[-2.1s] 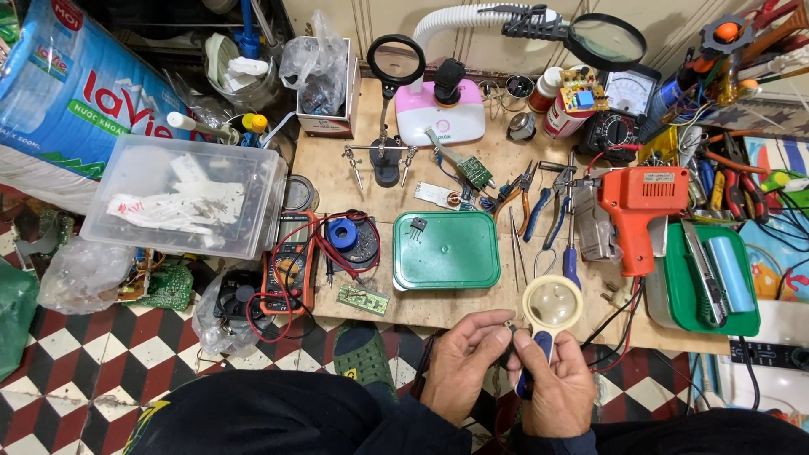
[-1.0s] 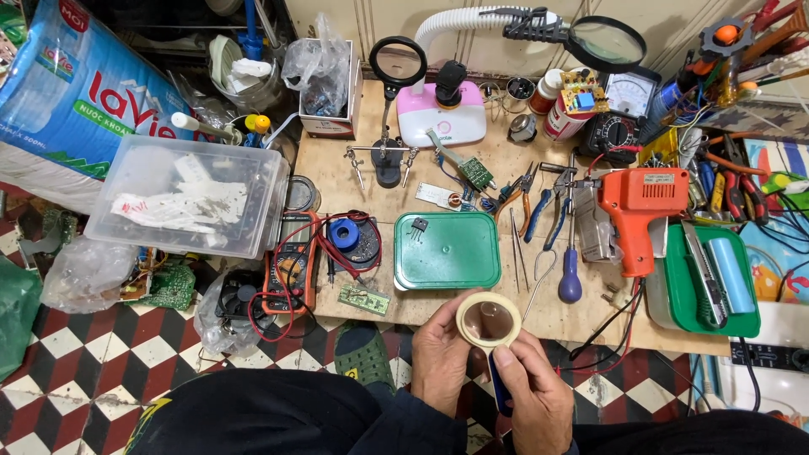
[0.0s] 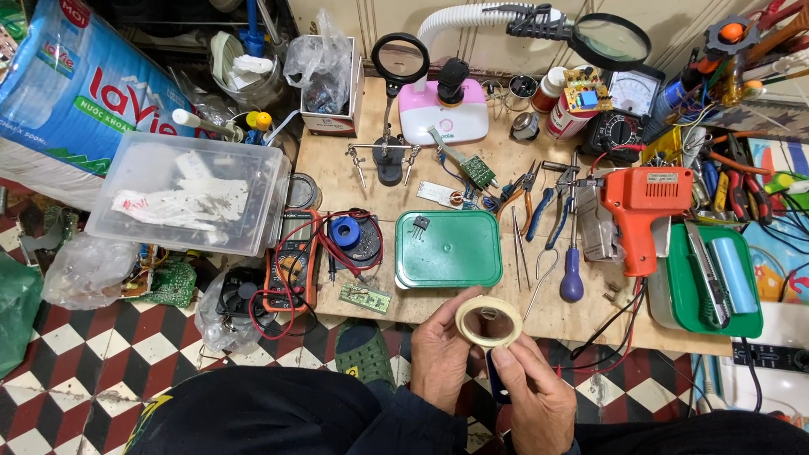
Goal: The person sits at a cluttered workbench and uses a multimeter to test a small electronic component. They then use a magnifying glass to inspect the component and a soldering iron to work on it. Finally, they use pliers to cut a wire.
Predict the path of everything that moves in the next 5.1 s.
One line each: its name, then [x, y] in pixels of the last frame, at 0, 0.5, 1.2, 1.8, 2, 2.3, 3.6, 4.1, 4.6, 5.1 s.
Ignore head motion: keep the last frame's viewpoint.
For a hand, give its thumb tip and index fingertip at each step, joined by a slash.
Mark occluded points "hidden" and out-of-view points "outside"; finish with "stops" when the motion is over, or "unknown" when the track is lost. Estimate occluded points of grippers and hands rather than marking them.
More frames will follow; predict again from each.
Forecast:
cream and blue handheld magnifying glass: [492, 343] [492, 343] [490, 343] [490, 343] [516, 327] [535, 329] [559, 324] [559, 324] [545, 311] [478, 240]
tiny metallic electronic component: [489, 313] [489, 314] [488, 315] [489, 316] [475, 310] [469, 305] [461, 296] stops
left hand: [485, 313]/[483, 289] [484, 312]/[484, 290] [483, 314]/[482, 288] [485, 314]/[483, 291] [479, 316]/[479, 296] [468, 315]/[466, 296] [523, 331]/[514, 333] [523, 334]/[515, 338] [422, 284]/[426, 265] [426, 230]/[412, 217]
right hand: [498, 352]/[498, 331] [500, 352]/[498, 333] [497, 353]/[497, 334] [498, 353]/[498, 333] [527, 335]/[508, 332] [544, 332]/[515, 335] [533, 336]/[539, 324] [532, 336]/[544, 319] [525, 314]/[519, 309] [476, 260]/[491, 240]

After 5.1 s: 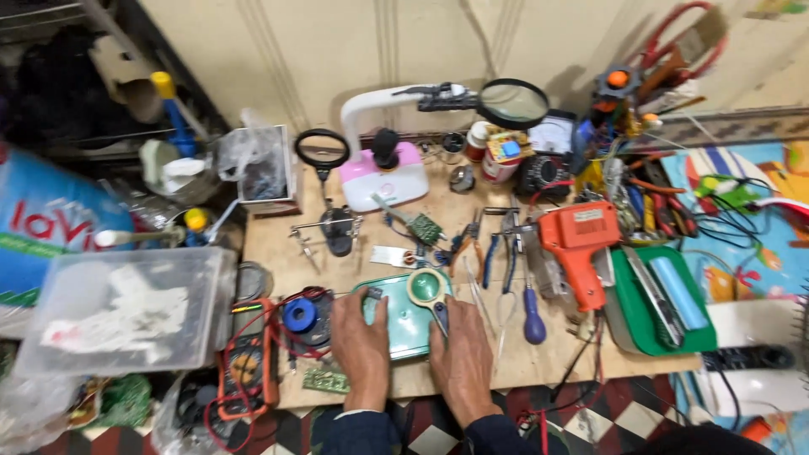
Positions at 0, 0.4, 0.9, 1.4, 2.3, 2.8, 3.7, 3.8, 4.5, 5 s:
cream and blue handheld magnifying glass: [434, 302] [436, 306] [436, 306] [436, 306] [436, 306] [436, 306] [436, 306] [436, 306] [445, 313] [407, 383]
flat black component with metal legs: [374, 293] [359, 294] [233, 335] [374, 333] [414, 349] [421, 367] [408, 367] [404, 366] [389, 356] [392, 353]
red multimeter probe: hidden hidden [548, 450] [548, 450] [511, 427] [461, 373] [448, 379] [445, 376] [472, 318] [450, 396]
black multimeter probe: [409, 430] [409, 430] [409, 430] hidden hidden [466, 370] [446, 374] [444, 373] [463, 336] [459, 423]
left hand: [382, 300]/[366, 289] [372, 295]/[348, 292] [224, 358]/[233, 316] [375, 348]/[380, 330] [410, 363]/[411, 343] [424, 385]/[416, 358] [416, 371]/[415, 363] [410, 366]/[415, 365] [394, 369]/[390, 341] [401, 374]/[390, 343]
right hand: [435, 324]/[446, 300] [510, 366]/[509, 397] [417, 439]/[439, 450] [475, 441]/[487, 449] [501, 437]/outside [441, 378]/[441, 386] [430, 382]/[426, 393] [426, 380]/[424, 393] [449, 342]/[471, 358] [421, 419]/[427, 427]

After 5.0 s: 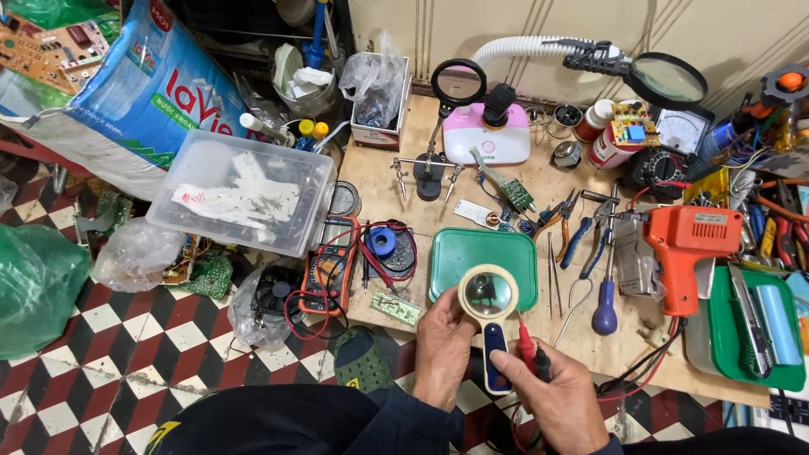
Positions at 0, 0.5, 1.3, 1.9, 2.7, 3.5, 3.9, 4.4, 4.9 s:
cream and blue handheld magnifying glass: [490, 320] [490, 326] [490, 327] [498, 324] [495, 327] [491, 326] [491, 326] [489, 328] [539, 295]
red multimeter probe: [526, 344] [524, 353] [525, 353] [534, 353] [530, 357] [527, 354] [527, 353] [525, 356] [565, 325]
black multimeter probe: [542, 363] [539, 374] [539, 377] [546, 379] [541, 383] [537, 379] [537, 380] [535, 381] [574, 338]
left hand: [487, 311]/[480, 282] [490, 307]/[474, 276] [483, 327]/[481, 279] [494, 309]/[484, 281] [485, 309]/[473, 274] [487, 304]/[478, 275] [486, 304]/[480, 276] [491, 304]/[482, 279] [475, 296]/[470, 280]
right hand: [496, 355]/[498, 363] [492, 363]/[494, 360] [493, 361]/[496, 358] [498, 357]/[506, 350] [493, 361]/[505, 349] [492, 357]/[503, 351] [493, 359]/[503, 350] [491, 361]/[497, 354] [534, 323]/[540, 355]

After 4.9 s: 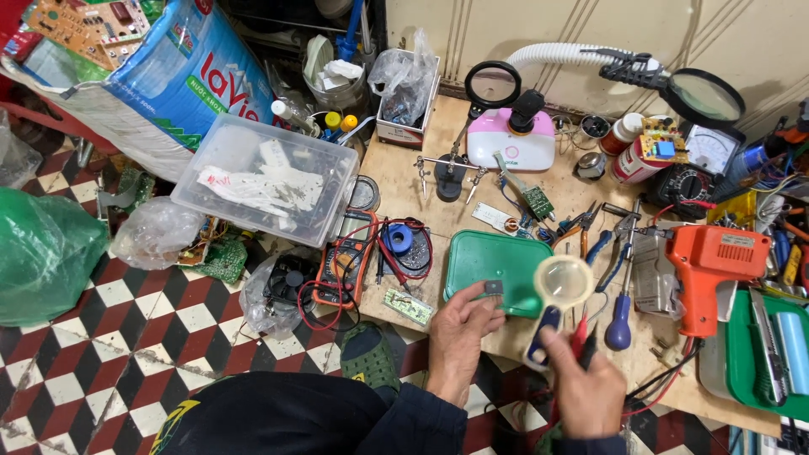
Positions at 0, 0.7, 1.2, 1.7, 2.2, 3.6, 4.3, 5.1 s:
cream and blue handheld magnifying glass: [555, 303] [582, 308] stops
red multimeter probe: [579, 336] [621, 321] [491, 343] [460, 328] [458, 291] [460, 298] [463, 303] [465, 303]
black multimeter probe: [589, 350] [626, 328] [490, 324] [513, 308] [518, 301] [509, 300] stops
left hand: [491, 300]/[485, 284] [478, 292]/[480, 276] [478, 306]/[491, 327] [465, 290]/[469, 301] [474, 287]/[478, 281] [471, 296]/[477, 291] stops
right hand: [548, 332]/[552, 364] [607, 320]/[608, 324] [482, 336]/[468, 321] [523, 317]/[511, 347] [511, 293]/[505, 288] [508, 300]/[498, 275] [507, 301]/[497, 276] [508, 302]/[495, 281]

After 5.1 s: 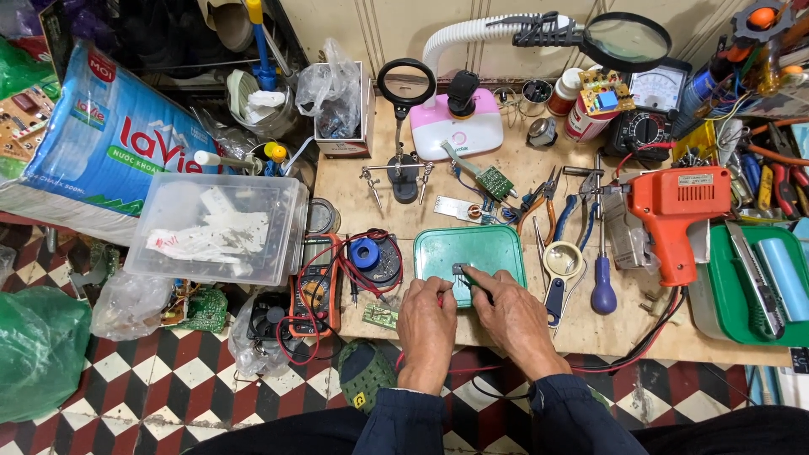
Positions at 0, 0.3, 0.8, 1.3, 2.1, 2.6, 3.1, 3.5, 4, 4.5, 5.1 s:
red multimeter probe: [441, 300] [441, 298] [439, 299] [445, 300] [448, 298] [449, 296] [449, 296] [443, 309] [510, 300] [530, 277] [498, 293]
black multimeter probe: [482, 289] [482, 289] [493, 289] [494, 290] [491, 291] [490, 290] [490, 290] [488, 313] [489, 344] [417, 288] [431, 299]
left hand: [448, 295]/[448, 290] [447, 295]/[448, 289] [447, 293]/[449, 286] [455, 293]/[457, 287] [456, 293]/[457, 287] [457, 293]/[458, 289] [457, 293]/[458, 289] [457, 294]/[463, 294] [463, 313]/[491, 312] [417, 306]/[412, 283] [444, 288]/[444, 278]
right hand: [479, 292]/[465, 272] [480, 293]/[465, 273] [485, 290]/[474, 269] [486, 290]/[476, 268] [488, 293]/[473, 272] [487, 293]/[473, 273] [486, 294]/[473, 273] [483, 306]/[477, 311] [486, 317]/[484, 306] [519, 290]/[547, 242] [478, 282]/[472, 269]

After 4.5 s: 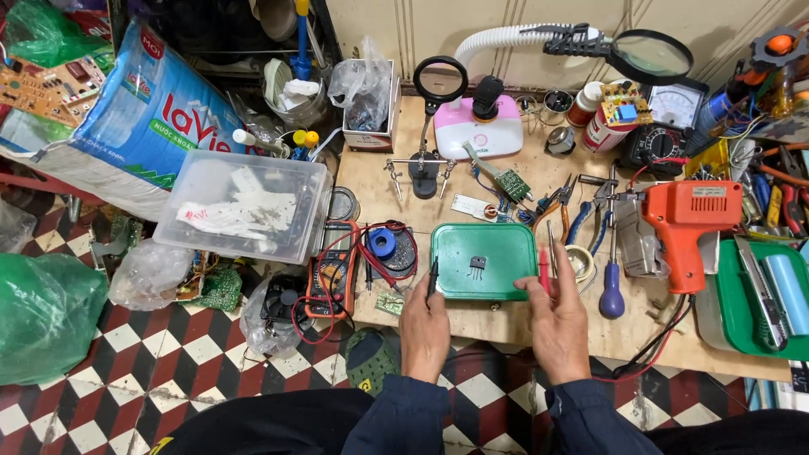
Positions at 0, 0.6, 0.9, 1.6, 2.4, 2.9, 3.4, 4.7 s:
red multimeter probe: [545, 272] [511, 288] [503, 285] [496, 286] stops
black multimeter probe: [432, 278] [446, 289] stops
left hand: [432, 295]/[427, 274] [459, 279]/[459, 271] [459, 281]/[461, 275] [460, 284]/[462, 274] stops
right hand: [534, 283]/[563, 241] [493, 275]/[487, 264] [489, 284]/[482, 262] [492, 284]/[483, 258] [491, 287]/[480, 258] [489, 288]/[481, 261] [489, 288]/[482, 262] [491, 282]/[481, 258]

